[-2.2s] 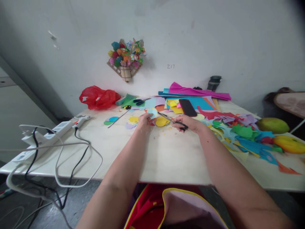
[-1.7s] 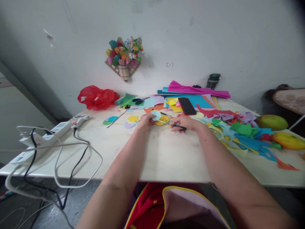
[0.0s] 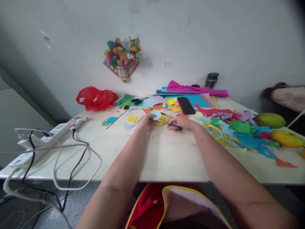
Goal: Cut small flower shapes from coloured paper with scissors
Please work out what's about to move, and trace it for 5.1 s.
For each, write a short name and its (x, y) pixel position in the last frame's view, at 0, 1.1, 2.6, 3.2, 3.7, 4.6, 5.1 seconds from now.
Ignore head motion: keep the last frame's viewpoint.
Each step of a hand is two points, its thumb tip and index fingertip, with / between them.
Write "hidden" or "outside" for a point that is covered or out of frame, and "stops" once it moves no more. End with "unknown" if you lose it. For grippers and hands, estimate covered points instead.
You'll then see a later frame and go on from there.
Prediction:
black-handled scissors: (170, 123) (169, 123) (168, 123) (168, 124) (170, 121) (166, 119) (166, 118)
light blue paper cutout: (156, 115) (156, 115) (155, 114) (152, 112) (150, 111) (154, 112) (155, 112)
left hand: (155, 116)/(155, 113) (155, 116)/(155, 114) (154, 115)/(153, 113) (151, 113)/(150, 111) (150, 113)/(149, 110) (155, 113)/(154, 111) (155, 113)/(155, 111)
right hand: (165, 131)/(168, 128) (164, 130)/(168, 129) (163, 129)/(166, 128) (165, 132)/(168, 129) (165, 126)/(170, 126) (161, 122)/(165, 123) (162, 121)/(165, 123)

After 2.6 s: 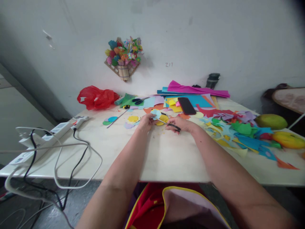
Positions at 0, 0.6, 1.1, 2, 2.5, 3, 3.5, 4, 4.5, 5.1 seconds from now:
light blue paper cutout: (156, 114) (152, 112) (151, 111) (155, 112) stops
right hand: (164, 130)/(166, 128) (165, 132)/(168, 129) (166, 126)/(171, 126) (162, 122)/(166, 124) stops

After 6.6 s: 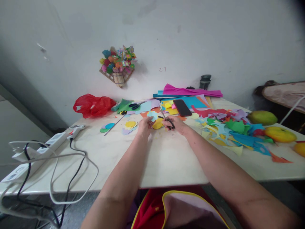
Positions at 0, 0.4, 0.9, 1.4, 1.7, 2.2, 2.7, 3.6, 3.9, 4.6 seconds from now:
black-handled scissors: (165, 118) (166, 117) (167, 116) (164, 121) (165, 124) stops
light blue paper cutout: (152, 116) (160, 124) (160, 121) (149, 115) (145, 114) (150, 116) (152, 117) stops
left hand: (152, 117)/(150, 115) (160, 125)/(158, 123) (160, 123)/(157, 122) (148, 116)/(146, 116) (144, 116)/(143, 115) (149, 117)/(147, 117) (150, 118)/(149, 116) stops
right hand: (161, 123)/(164, 122) (163, 123)/(165, 117) (162, 121)/(165, 117) (159, 126)/(164, 124) (162, 131)/(164, 129) (161, 134)/(164, 132) stops

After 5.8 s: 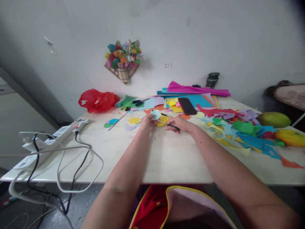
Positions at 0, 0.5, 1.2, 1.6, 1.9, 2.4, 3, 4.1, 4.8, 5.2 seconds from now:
black-handled scissors: (168, 124) (168, 124) (172, 115) (171, 113) (172, 112) (172, 112) (173, 113) (166, 118) stops
light blue paper cutout: (156, 114) (156, 114) (153, 111) (161, 111) (161, 111) (162, 111) (159, 112) (154, 111) stops
left hand: (155, 115)/(152, 113) (154, 115)/(152, 113) (153, 112)/(151, 112) (162, 112)/(158, 114) (163, 112)/(159, 115) (164, 113)/(160, 115) (160, 112)/(157, 114) (155, 112)/(153, 113) stops
right hand: (163, 130)/(167, 129) (163, 132)/(166, 129) (166, 119)/(169, 115) (163, 115)/(169, 112) (164, 114)/(169, 112) (164, 115)/(169, 112) (167, 115)/(170, 113) (162, 120)/(166, 124) stops

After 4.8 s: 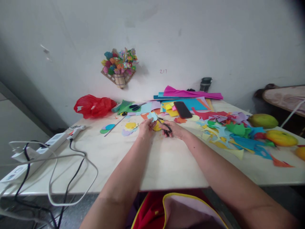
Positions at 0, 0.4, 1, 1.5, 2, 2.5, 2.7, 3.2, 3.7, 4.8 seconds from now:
black-handled scissors: (162, 123) (162, 124) (162, 124) (162, 124) (162, 124) (162, 124) (161, 124) (170, 117) (167, 118) (168, 124)
light blue paper cutout: (152, 116) (152, 116) (152, 116) (152, 116) (152, 116) (152, 116) (152, 116) (156, 120) (162, 125) (148, 117)
left hand: (153, 118)/(151, 118) (153, 118)/(151, 118) (153, 118)/(151, 118) (153, 118)/(151, 117) (153, 118)/(151, 117) (153, 118)/(151, 118) (153, 118)/(151, 118) (156, 120)/(153, 120) (162, 125)/(159, 124) (148, 118)/(146, 116)
right hand: (158, 125)/(162, 129) (158, 125)/(161, 129) (157, 126)/(161, 129) (158, 126)/(161, 129) (158, 125)/(161, 129) (157, 126)/(160, 129) (157, 125)/(160, 129) (164, 121)/(167, 118) (163, 124)/(165, 118) (166, 128)/(170, 129)

